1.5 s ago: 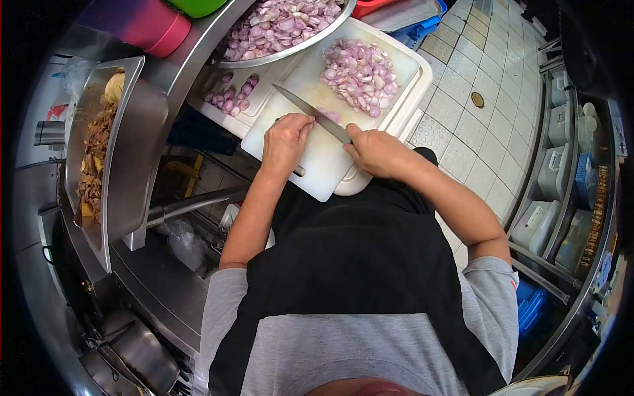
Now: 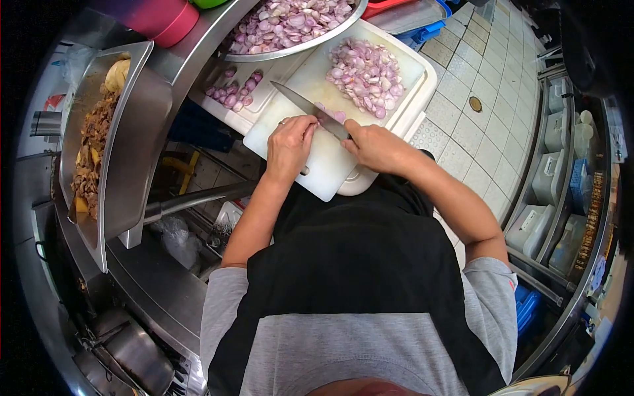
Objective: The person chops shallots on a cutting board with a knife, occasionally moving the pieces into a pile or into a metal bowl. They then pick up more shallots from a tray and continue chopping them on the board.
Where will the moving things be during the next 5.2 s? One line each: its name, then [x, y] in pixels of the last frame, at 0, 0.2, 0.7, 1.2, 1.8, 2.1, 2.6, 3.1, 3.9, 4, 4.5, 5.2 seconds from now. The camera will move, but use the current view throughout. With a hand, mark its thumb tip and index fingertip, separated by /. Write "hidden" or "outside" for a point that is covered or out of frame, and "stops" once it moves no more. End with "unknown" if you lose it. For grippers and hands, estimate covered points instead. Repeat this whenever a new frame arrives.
kitchen knife: [321, 116] [330, 119] [316, 118] [326, 147] [352, 107] [342, 125] [340, 127] [336, 126] [341, 130] [336, 127] [334, 127] [324, 121]
left hand: [314, 126]/[313, 121] [314, 127]/[312, 123] [312, 129]/[311, 126] [252, 76]/[254, 67] [321, 137]/[320, 126] [322, 131]/[323, 123] stops
right hand: [344, 142]/[354, 132] [356, 146]/[366, 138] [334, 147]/[344, 141] [361, 172]/[367, 161] [379, 138]/[390, 129] [371, 156]/[381, 147] [370, 161]/[380, 152] [365, 160]/[375, 151] [372, 165]/[382, 156] [366, 163]/[377, 153] [362, 162]/[373, 153] [351, 152]/[361, 143]

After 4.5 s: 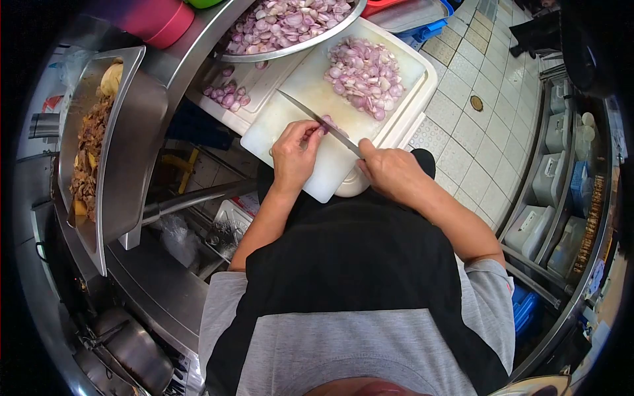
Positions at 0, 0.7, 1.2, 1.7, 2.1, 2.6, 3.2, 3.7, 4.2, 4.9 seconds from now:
left hand: [320, 131]/[316, 125] [322, 132]/[316, 126] [320, 132]/[315, 127] [324, 138]/[324, 129] [319, 138]/[321, 133] [319, 139]/[320, 134] [325, 141]/[328, 129] [322, 138]/[325, 132] stops
right hand: [360, 165]/[371, 155] [348, 154]/[359, 145] [362, 167]/[374, 158] [358, 152]/[365, 141] [354, 156]/[363, 147] [351, 156]/[361, 145] [363, 148]/[370, 137] [363, 155]/[370, 143] [361, 155]/[372, 144] [363, 159]/[375, 150]

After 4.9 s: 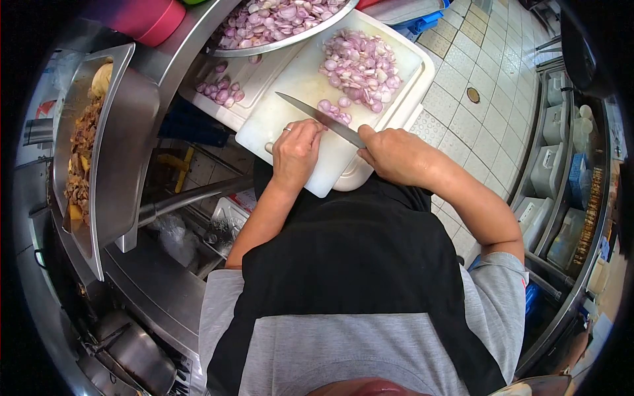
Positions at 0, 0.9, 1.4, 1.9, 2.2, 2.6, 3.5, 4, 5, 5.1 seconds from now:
kitchen knife: [331, 123] [331, 108] [344, 100] [330, 117] [334, 114] [327, 111] [321, 112] stops
left hand: [320, 133]/[321, 129] [259, 88]/[258, 80] [261, 66]/[254, 65] [316, 128]/[316, 117] [317, 127]/[318, 116] [316, 128]/[318, 118] [315, 129]/[315, 119] [315, 128]/[315, 119] [319, 130]/[316, 119] [320, 132]/[318, 119]
right hand: [361, 152]/[373, 143] [368, 136]/[375, 124] [377, 125]/[381, 117] [361, 145]/[370, 135] [363, 141]/[373, 129] [357, 134]/[367, 123] [352, 138]/[362, 127] [351, 139]/[360, 128] [346, 138]/[355, 130] [351, 135]/[356, 124]

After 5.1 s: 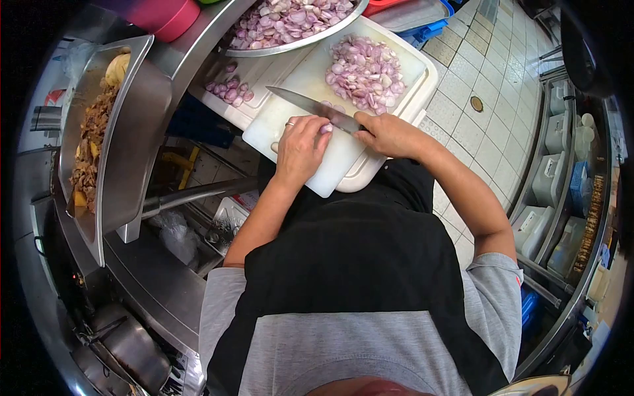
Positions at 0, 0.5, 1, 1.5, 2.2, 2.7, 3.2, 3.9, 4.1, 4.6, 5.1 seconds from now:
kitchen knife: [327, 113] [326, 121] [322, 118] [325, 120] [318, 117] [324, 122] [329, 116] [332, 126] [323, 119] [328, 124] [324, 124]
right hand: [355, 137]/[360, 127] [360, 152]/[369, 142] [358, 149]/[361, 139] [357, 150]/[366, 139] [349, 149]/[359, 140] [356, 153]/[365, 142] [360, 144]/[367, 133] [362, 157]/[372, 147] [355, 149]/[364, 140] [356, 154]/[367, 143] [353, 157]/[363, 147]

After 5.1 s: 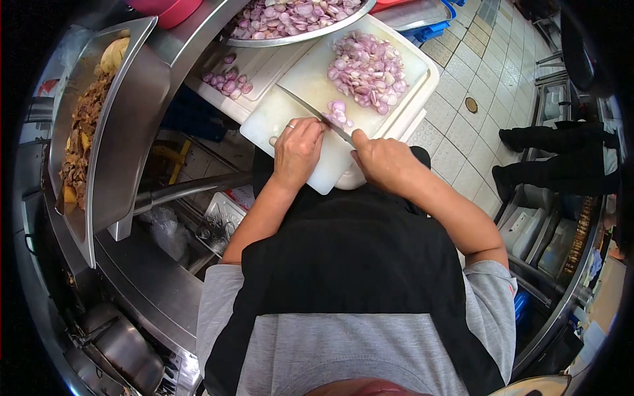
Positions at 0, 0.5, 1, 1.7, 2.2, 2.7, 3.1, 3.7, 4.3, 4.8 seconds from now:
kitchen knife: [326, 120] [329, 123] [327, 102] [354, 96] [347, 101] [336, 106] [331, 105] [323, 100] [323, 98] [330, 104]
peeled purple shallot: [325, 124] [325, 124] [338, 118] hidden hidden hidden hidden hidden hidden hidden
left hand: [321, 132]/[323, 127] [322, 133]/[321, 129] [301, 123]/[303, 116] [239, 79]/[246, 68] [326, 115]/[322, 104] [322, 114]/[324, 109] unknown
right hand: [354, 155]/[365, 144] [357, 159]/[368, 148] [360, 132]/[370, 122] [384, 125]/[391, 117] [372, 134]/[382, 125] [362, 135]/[373, 125] [360, 135]/[368, 124] [352, 129]/[361, 119] [353, 128]/[362, 122] [357, 135]/[366, 124]

